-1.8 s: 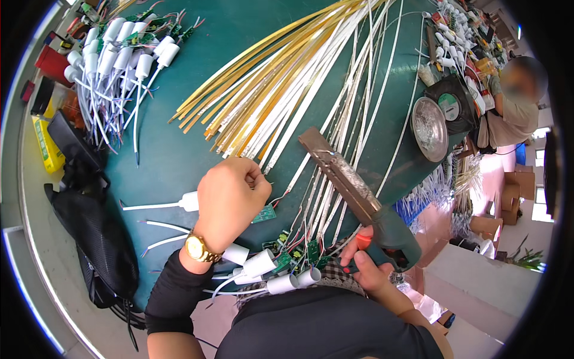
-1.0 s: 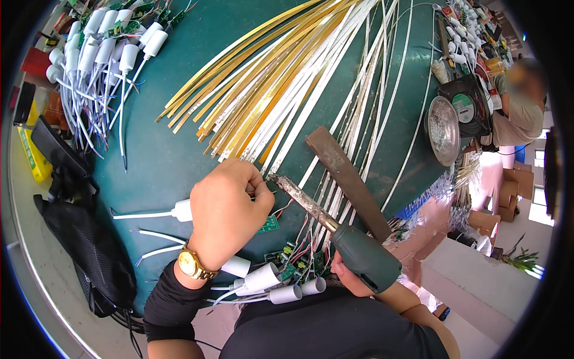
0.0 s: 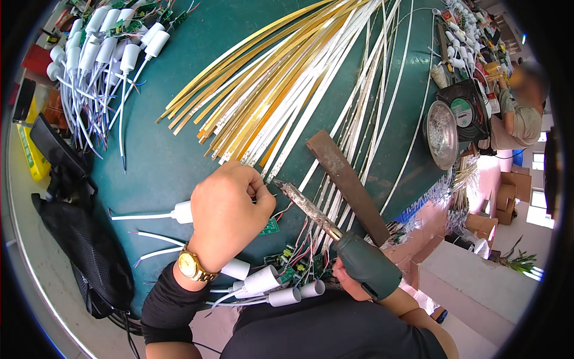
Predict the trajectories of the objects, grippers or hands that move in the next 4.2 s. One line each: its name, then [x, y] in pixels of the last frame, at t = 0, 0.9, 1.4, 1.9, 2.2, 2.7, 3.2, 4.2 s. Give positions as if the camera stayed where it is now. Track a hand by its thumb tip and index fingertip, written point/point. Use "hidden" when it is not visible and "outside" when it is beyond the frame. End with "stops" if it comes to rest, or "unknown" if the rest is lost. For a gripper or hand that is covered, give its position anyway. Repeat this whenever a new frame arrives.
green soldering gun: [350, 246] [362, 237] [357, 237] [357, 237] [349, 234] [339, 237] [353, 239] [336, 235]
right hand: [334, 268]/[338, 269] [339, 269]/[341, 265] [336, 265]/[335, 254] [338, 265]/[336, 249] [335, 266]/[335, 250] [332, 266]/[335, 264] [335, 267]/[333, 253] [334, 263]/[334, 260]

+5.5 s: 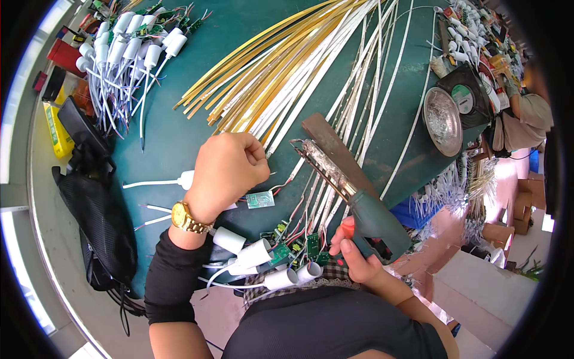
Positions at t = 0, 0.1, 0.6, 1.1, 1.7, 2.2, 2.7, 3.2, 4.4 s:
green soldering gun: [362, 207] [361, 204] [355, 204] [355, 205] [351, 209] [352, 215] [347, 234] [336, 233] [356, 222]
left hand: [258, 164]/[256, 161] [258, 163]/[254, 161] [249, 183]/[248, 176] [251, 180]/[254, 168] [251, 183]/[253, 170] [251, 174]/[250, 166] [255, 174]/[253, 172] stops
right hand: [342, 243]/[342, 219] [342, 242]/[342, 218] [338, 244]/[339, 220] [339, 245]/[339, 221] [335, 249]/[334, 229] [336, 252]/[336, 228] [335, 259]/[334, 252] [331, 268]/[329, 242] [337, 254]/[334, 233]

